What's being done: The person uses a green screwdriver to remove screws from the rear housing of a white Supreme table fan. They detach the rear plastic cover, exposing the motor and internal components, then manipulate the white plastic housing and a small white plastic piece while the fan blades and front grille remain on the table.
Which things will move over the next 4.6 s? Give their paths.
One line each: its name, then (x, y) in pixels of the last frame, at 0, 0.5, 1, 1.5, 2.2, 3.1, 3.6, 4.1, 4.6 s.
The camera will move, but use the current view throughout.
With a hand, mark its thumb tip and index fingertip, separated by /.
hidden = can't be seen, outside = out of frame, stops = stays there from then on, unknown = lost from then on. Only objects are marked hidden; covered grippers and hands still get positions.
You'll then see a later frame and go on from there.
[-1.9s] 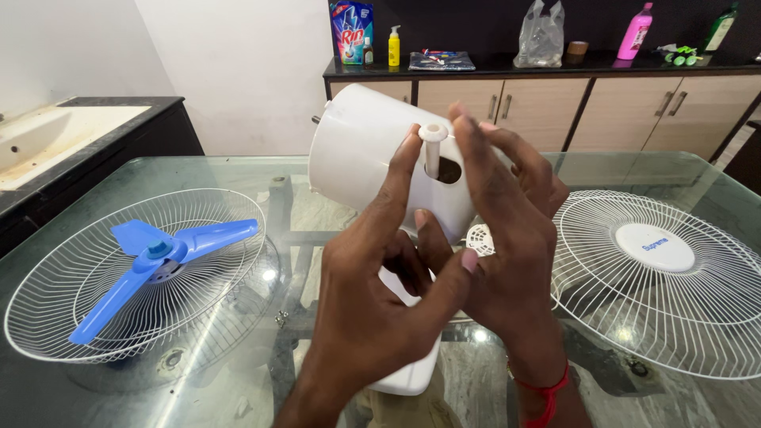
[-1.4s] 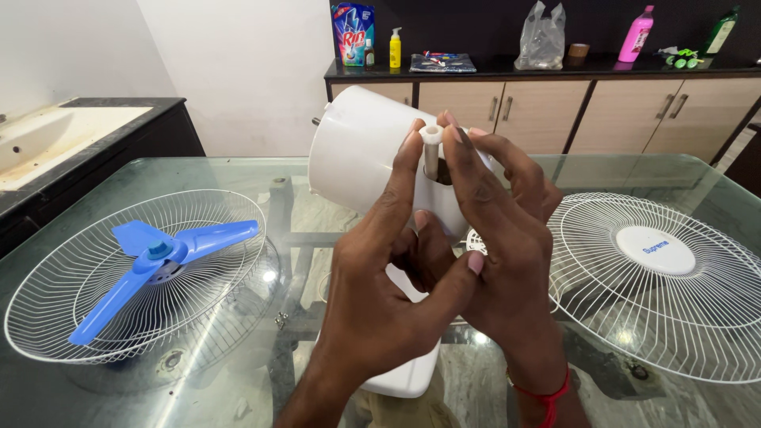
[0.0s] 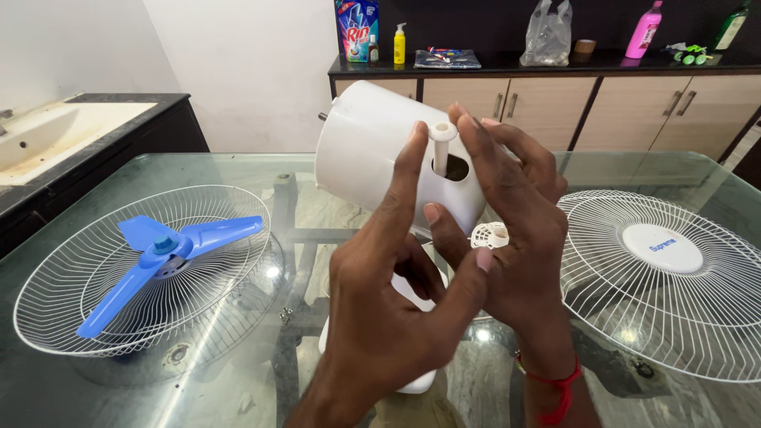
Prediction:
left hand: (478, 261)/(408, 127) (472, 253)/(409, 116) (490, 268)/(414, 137) (474, 265)/(403, 126) (480, 267)/(407, 118) (482, 280)/(410, 138) (462, 276)/(406, 125) (485, 292)/(418, 139) (465, 290)/(405, 132)
right hand: (420, 208)/(463, 125) (415, 210)/(451, 138) (418, 210)/(462, 125) (422, 207)/(473, 119) (421, 206)/(464, 126) (415, 210)/(475, 118) (415, 208)/(454, 132) (416, 212)/(463, 122) (418, 207)/(460, 131)

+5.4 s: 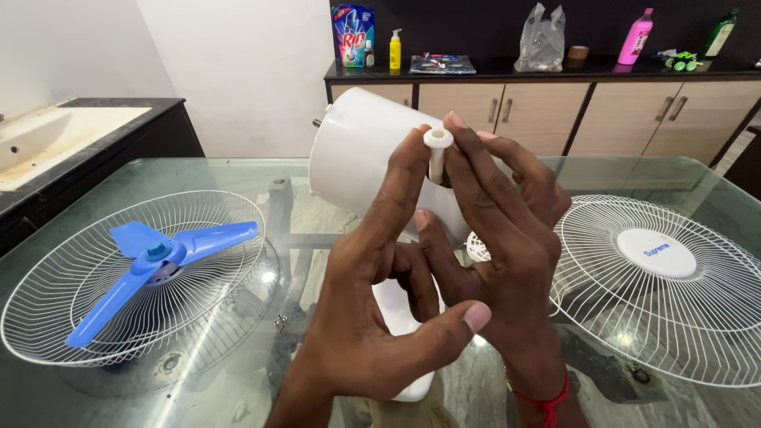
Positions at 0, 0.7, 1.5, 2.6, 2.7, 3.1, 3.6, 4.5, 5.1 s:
left hand: (462, 312)/(405, 134) (477, 331)/(399, 146) (505, 329)/(400, 143) (540, 326)/(400, 147) (537, 327)/(402, 147) (476, 316)/(375, 133) (506, 331)/(389, 141) (463, 306)/(386, 140) (434, 311)/(390, 120)
right hand: (416, 212)/(442, 148) (423, 220)/(438, 160) (427, 238)/(490, 122) (418, 255)/(534, 126) (416, 252)/(531, 122) (426, 240)/(545, 121) (428, 250)/(530, 118) (440, 245)/(526, 117) (456, 247)/(545, 120)

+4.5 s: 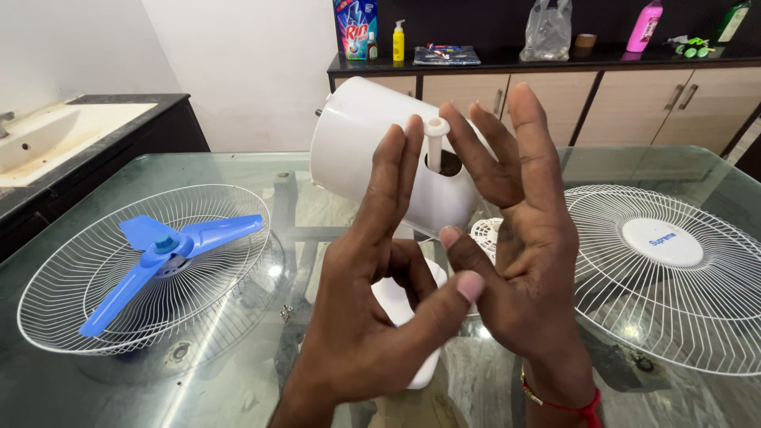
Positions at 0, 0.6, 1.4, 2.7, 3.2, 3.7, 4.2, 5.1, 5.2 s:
left hand: (460, 290)/(382, 125) (432, 296)/(387, 105) (426, 299)/(388, 110) (416, 301)/(385, 115) (421, 294)/(383, 99) (426, 311)/(397, 112) (417, 300)/(375, 111) (424, 317)/(374, 109) (426, 317)/(380, 108)
right hand: (437, 230)/(524, 99) (454, 233)/(543, 102) (445, 257)/(519, 112) (444, 247)/(493, 115) (461, 248)/(508, 116) (441, 257)/(486, 115) (449, 237)/(507, 103) (446, 263)/(503, 113) (447, 273)/(501, 111)

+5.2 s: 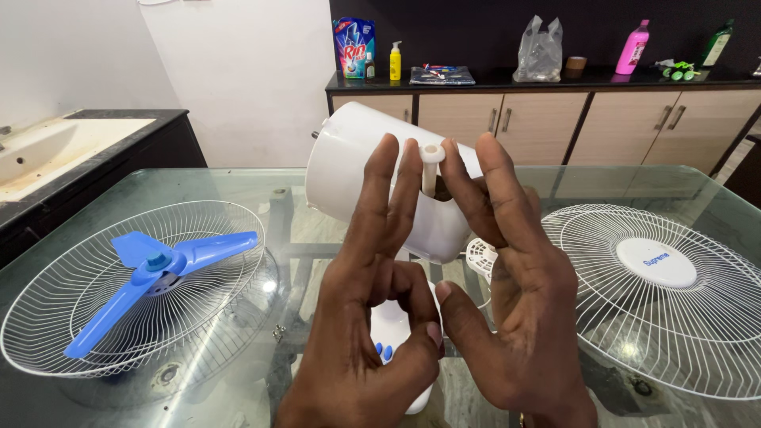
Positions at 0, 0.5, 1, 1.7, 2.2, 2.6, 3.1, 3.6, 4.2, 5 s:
left hand: (422, 343)/(377, 137) (398, 353)/(363, 128) (369, 324)/(376, 115) (384, 347)/(350, 131) (386, 332)/(358, 129) (428, 286)/(350, 126) (458, 247)/(350, 123) (467, 256)/(355, 125) (464, 255)/(342, 123) (464, 256)/(344, 123)
right hand: (442, 297)/(494, 141) (430, 310)/(489, 146) (449, 289)/(506, 142) (437, 301)/(514, 123) (440, 307)/(510, 121) (474, 184)/(481, 128) (449, 150)/(407, 91) (449, 162)/(426, 55) (450, 153)/(453, 79) (442, 161)/(464, 61)

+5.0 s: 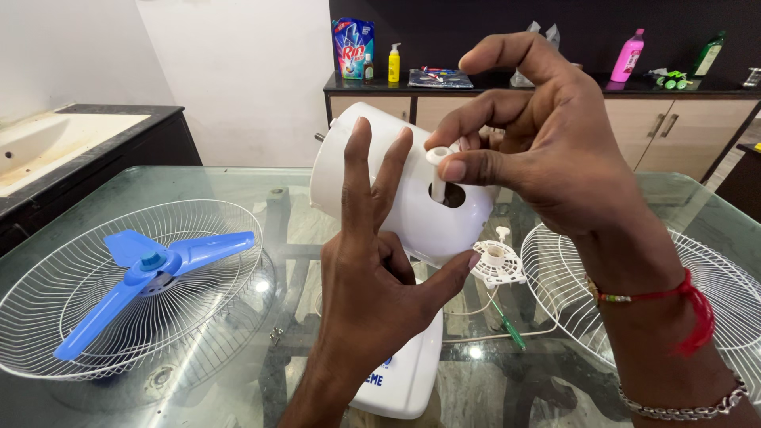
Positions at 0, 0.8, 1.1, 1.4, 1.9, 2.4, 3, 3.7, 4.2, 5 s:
left hand: (468, 261)/(351, 126) (472, 263)/(354, 126) (469, 262)/(352, 128) (469, 264)/(353, 129) (465, 266)/(352, 127) (464, 273)/(365, 131) (468, 276)/(379, 133) (471, 275)/(381, 130) (467, 279)/(391, 138) (496, 307)/(357, 134)
right hand: (449, 166)/(472, 67) (443, 159)/(477, 62) (450, 151)/(477, 62) (456, 165)/(471, 62) (439, 158)/(489, 63) (441, 149)/(512, 77) (440, 177)/(443, 152) (437, 194)/(446, 164) (444, 171)/(461, 140) (451, 191)/(496, 96)

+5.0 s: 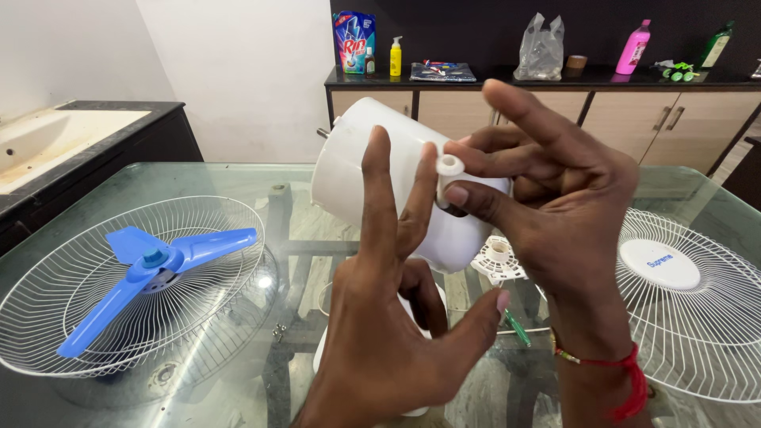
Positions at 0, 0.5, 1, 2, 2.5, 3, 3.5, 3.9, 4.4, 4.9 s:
left hand: (499, 306)/(357, 131) (494, 319)/(344, 133) (493, 337)/(365, 123) (488, 346)/(356, 130) (465, 346)/(324, 129) (466, 334)/(355, 126) (464, 342)/(337, 135) (477, 349)/(351, 139) (468, 347)/(340, 134) (481, 345)/(349, 132)
right hand: (452, 187)/(499, 91) (468, 226)/(519, 101) (480, 261)/(544, 142) (479, 285)/(553, 136) (470, 274)/(551, 126) (482, 282)/(556, 130) (471, 272)/(559, 120) (460, 287)/(541, 127) (475, 272)/(569, 121) (470, 297)/(549, 129)

